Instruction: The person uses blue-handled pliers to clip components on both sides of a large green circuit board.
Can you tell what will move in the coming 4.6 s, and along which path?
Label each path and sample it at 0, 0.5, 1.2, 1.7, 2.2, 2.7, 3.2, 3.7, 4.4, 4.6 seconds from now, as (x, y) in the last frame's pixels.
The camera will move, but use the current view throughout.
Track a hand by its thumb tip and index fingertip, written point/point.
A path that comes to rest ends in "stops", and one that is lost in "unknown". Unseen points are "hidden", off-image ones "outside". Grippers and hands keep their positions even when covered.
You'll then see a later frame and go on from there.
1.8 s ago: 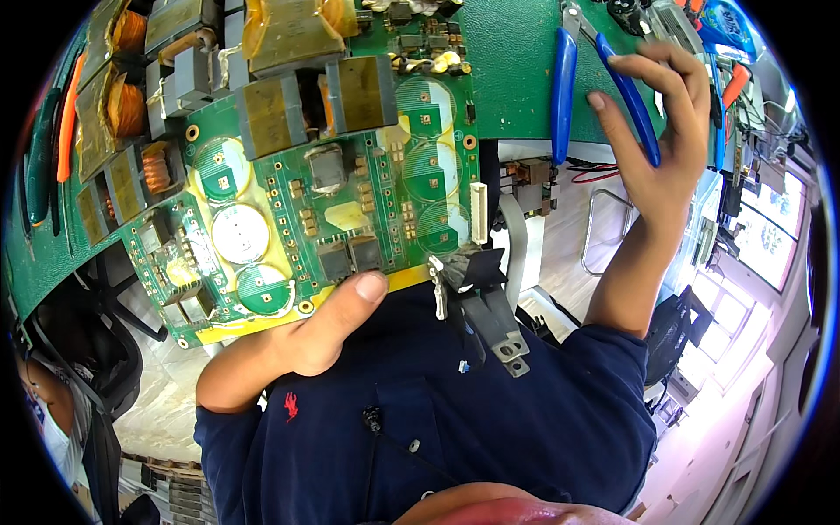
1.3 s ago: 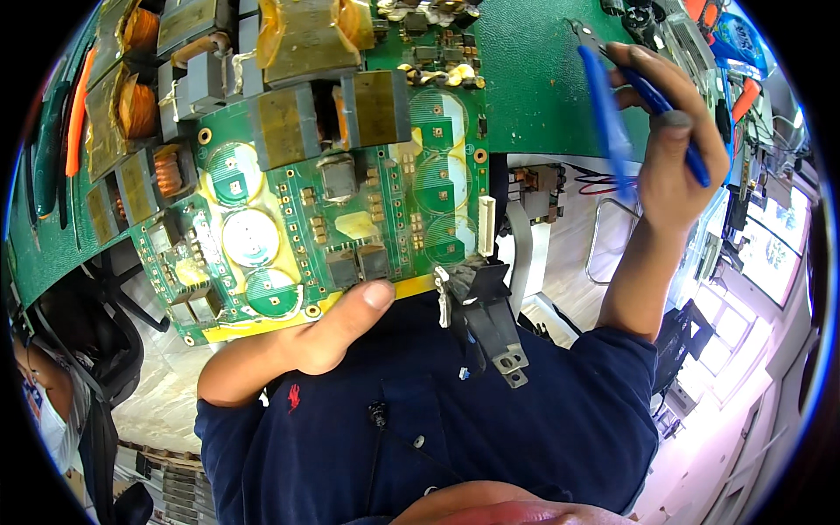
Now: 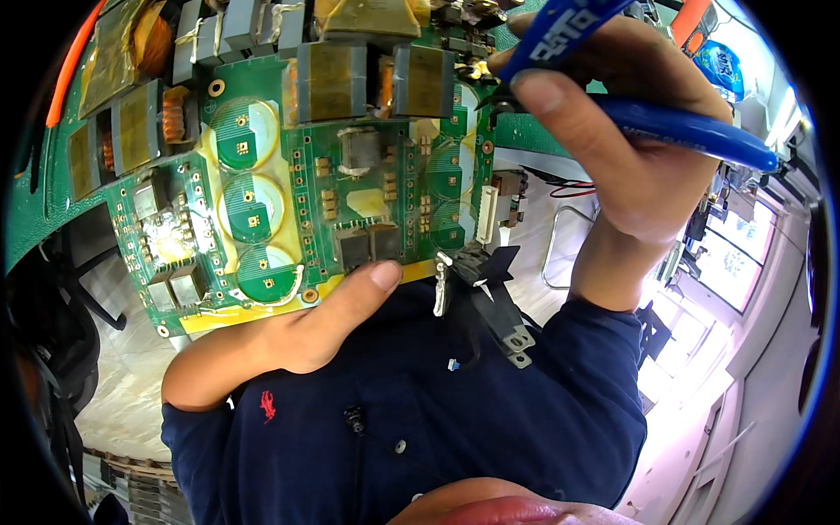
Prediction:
large green circuit board: (299, 131) (304, 129) (312, 116) (314, 117) (308, 116) (305, 117) (293, 116) (321, 115) (282, 130) (281, 125)
blue-handled pliers: (584, 79) (558, 55) (542, 28) (545, 35) (563, 28) (585, 50) (570, 39) (583, 52) hidden hidden
left hand: (388, 274)/(401, 251) (393, 269)/(410, 252) (398, 273)/(418, 254) (391, 270)/(408, 250) (388, 273)/(407, 248) (395, 278)/(408, 259) (396, 284)/(409, 268) (410, 278)/(421, 266) (365, 287)/(387, 255) (364, 284)/(386, 246)
right hand: (524, 75)/(539, 30) (481, 58)/(493, 3) (480, 12)/outside (464, 17)/(486, 10) (464, 5)/(489, 9) (529, 12)/(539, 1) (503, 18)/outside (530, 28)/(544, 19) (472, 33)/(502, 18) (459, 37)/(495, 8)

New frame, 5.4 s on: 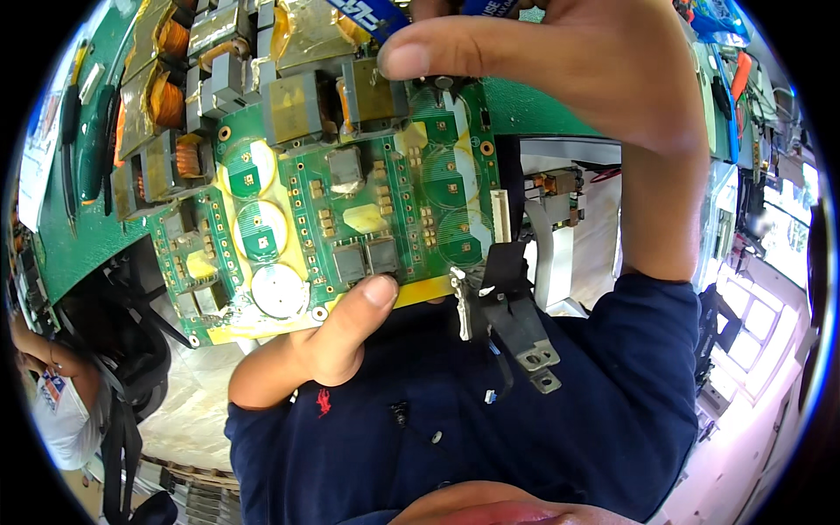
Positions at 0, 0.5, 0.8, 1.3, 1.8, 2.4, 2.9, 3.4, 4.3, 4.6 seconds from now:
large green circuit board: (291, 157) (300, 150) (302, 151) (314, 150) (309, 142) (314, 141) (310, 138) (316, 138) (325, 142) (335, 140)
blue-handled pliers: (427, 16) (404, 6) (392, 4) (432, 7) (424, 6) (458, 22) (557, 35) (584, 75) (600, 92) (603, 97)
left hand: (378, 286)/(409, 221) (396, 285)/(437, 225) (399, 280)/(443, 228) (399, 269)/(445, 225) (394, 262)/(435, 216) (396, 257)/(445, 227) (396, 259)/(443, 222) (405, 251)/(457, 237) (420, 268)/(434, 201) (428, 260)/(451, 214)
right hand: (378, 40)/outside (417, 22)/outside (434, 29)/(468, 5) (449, 20)/(473, 4) (438, 8)/outside (470, 53)/(476, 11) (533, 41)/outside (536, 97)/(553, 59) (541, 116)/(573, 92) (545, 119)/(578, 99)

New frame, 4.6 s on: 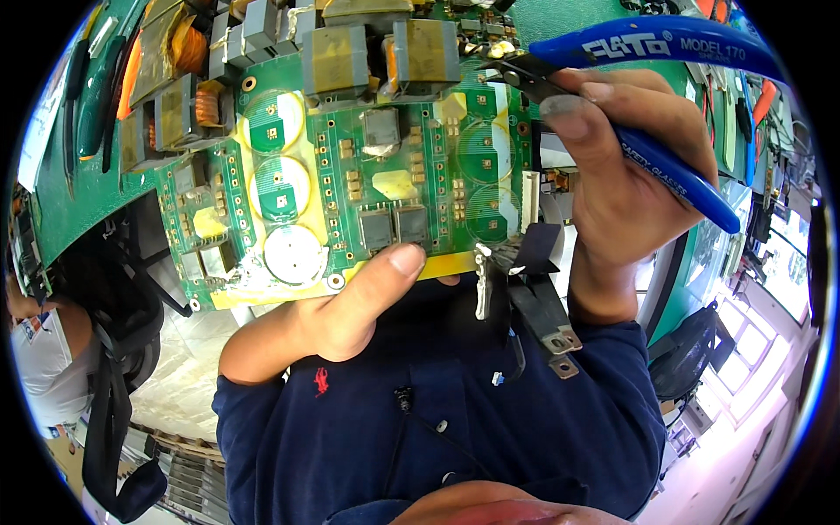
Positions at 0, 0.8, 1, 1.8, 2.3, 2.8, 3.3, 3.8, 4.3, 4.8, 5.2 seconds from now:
blue-handled pliers: (619, 92) (605, 113) (612, 104) (604, 151) (586, 173) (631, 125) (614, 94) (606, 76) (616, 79) (613, 93) (602, 115)
left hand: (410, 250)/(442, 203) (416, 249)/(441, 235) (416, 248)/(440, 236) (426, 266)/(442, 249) (376, 281)/(390, 228) (401, 269)/(416, 236) (418, 259)/(431, 252) (415, 261)/(424, 256) (419, 258)/(434, 252) (407, 250)/(439, 231) (416, 238)/(450, 250)
right hand: (552, 109)/(591, 90) (577, 203)/(584, 92) (553, 173)/(583, 99) (554, 172)/(556, 134) (538, 194)/(547, 154) (632, 162)/(603, 120) (598, 129)/(593, 92) (591, 114)/(580, 75) (589, 113)/(580, 74) (573, 118)/(565, 77) (554, 128)/(554, 90)

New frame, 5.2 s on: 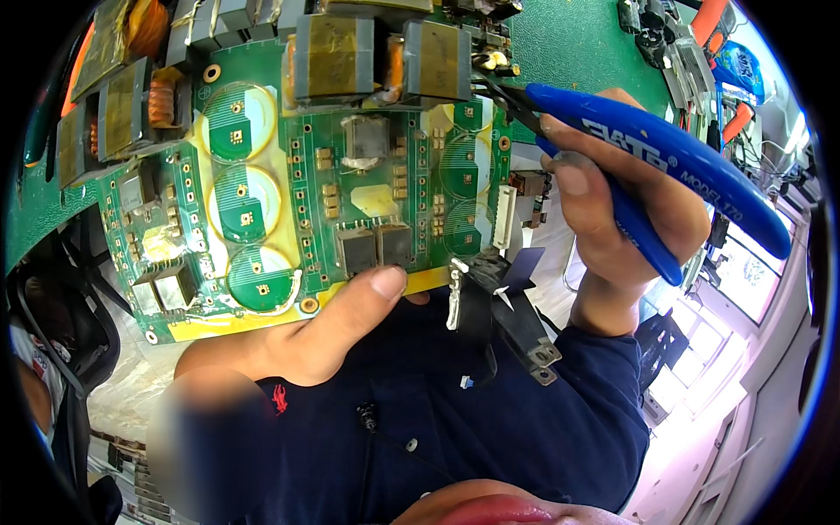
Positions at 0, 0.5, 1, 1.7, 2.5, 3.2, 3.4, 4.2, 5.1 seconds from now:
large green circuit board: (303, 115) (289, 119) (285, 123) (277, 128) (285, 122) (281, 133) (281, 134) (284, 128) (289, 123)
blue-handled pliers: (614, 157) (588, 183) (557, 194) (571, 168) (587, 136) (550, 178) (540, 188) (552, 159) (579, 142)
left hand: (395, 269)/(427, 278) (377, 276)/(414, 266) (369, 277)/(412, 250) (356, 281)/(397, 253) (361, 266)/(395, 257) (376, 276)/(400, 263) (368, 279)/(391, 266) (365, 276)/(386, 251) (373, 273)/(391, 252)
right hand: (562, 163)/(566, 121) (519, 184)/(543, 149) (491, 186)/(526, 162) (539, 223)/(535, 150) (543, 155)/(548, 118) (493, 183)/(511, 152) (479, 192)/(502, 164) (511, 224)/(512, 141) (549, 162)/(537, 124)

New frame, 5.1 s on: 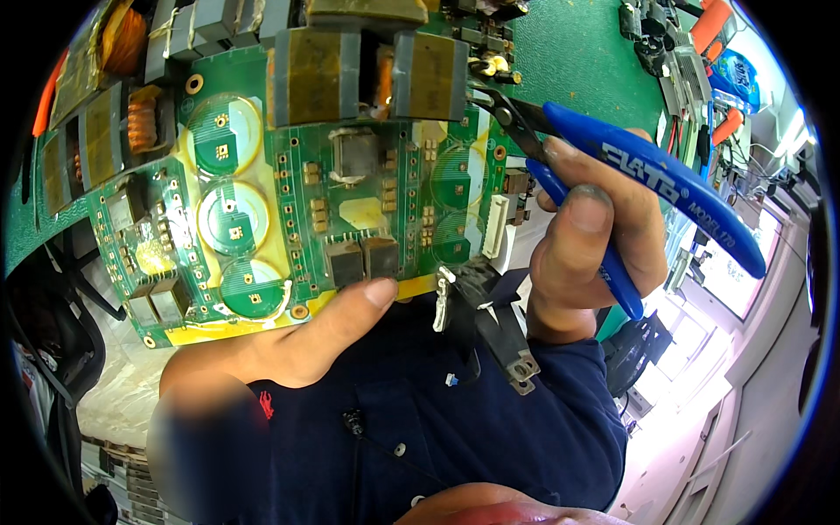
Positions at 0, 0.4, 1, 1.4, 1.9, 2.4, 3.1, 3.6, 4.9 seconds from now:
large green circuit board: (290, 131) (296, 129) (275, 174) (270, 175) (269, 169) (273, 153) (278, 115) (279, 123) (276, 123)
blue-handled pliers: (601, 173) (597, 177) (539, 216) (533, 214) (561, 202) (596, 167) (653, 138) (602, 146) (614, 153)
left hand: (381, 292)/(398, 269) (388, 291)/(403, 275) (374, 309)/(387, 287) (371, 304)/(387, 284) (371, 302)/(385, 278) (370, 303)/(389, 277) (391, 339)/(388, 287) (321, 315)/(341, 246) (316, 300)/(323, 233)
right hand: (575, 195)/(557, 149) (565, 199)/(550, 151) (493, 202)/(507, 180) (501, 241)/(498, 187) (544, 267)/(521, 179) (562, 215)/(564, 145) (648, 152)/(640, 120) (578, 174)/(580, 146) (583, 158)/(588, 129)

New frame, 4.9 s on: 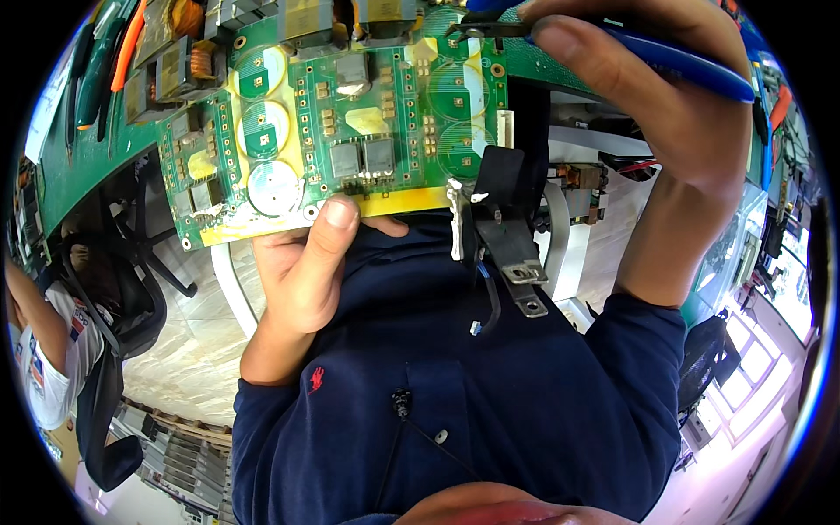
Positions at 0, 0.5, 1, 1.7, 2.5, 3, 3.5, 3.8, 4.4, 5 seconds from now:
large green circuit board: (304, 63) (307, 58) (304, 66) (308, 83) (309, 92) (298, 90) (292, 87) (289, 82) (321, 73) (316, 69)
blue-handled pliers: (577, 24) (608, 30) (608, 51) (576, 121) (595, 62) (588, 77) (590, 72) (579, 63) (610, 114) (587, 124)
left hand: (334, 209)/(349, 156) (344, 209)/(356, 157) (345, 225)/(351, 162) (353, 250)/(335, 181) (354, 257)/(335, 189) (342, 274)/(309, 181) (338, 258)/(314, 180) (331, 249)/(307, 171) (364, 248)/(343, 178) (365, 254)/(339, 178)
right hand: (546, 32)/(544, 9) (561, 49)/(553, 10) (577, 74)/(545, 30) (561, 167)/(544, 99) (610, 94)/(559, 63) (574, 94)/(553, 67) (568, 90)/(554, 65) (557, 79)/(543, 58) (566, 132)/(569, 70) (530, 218)/(542, 85)

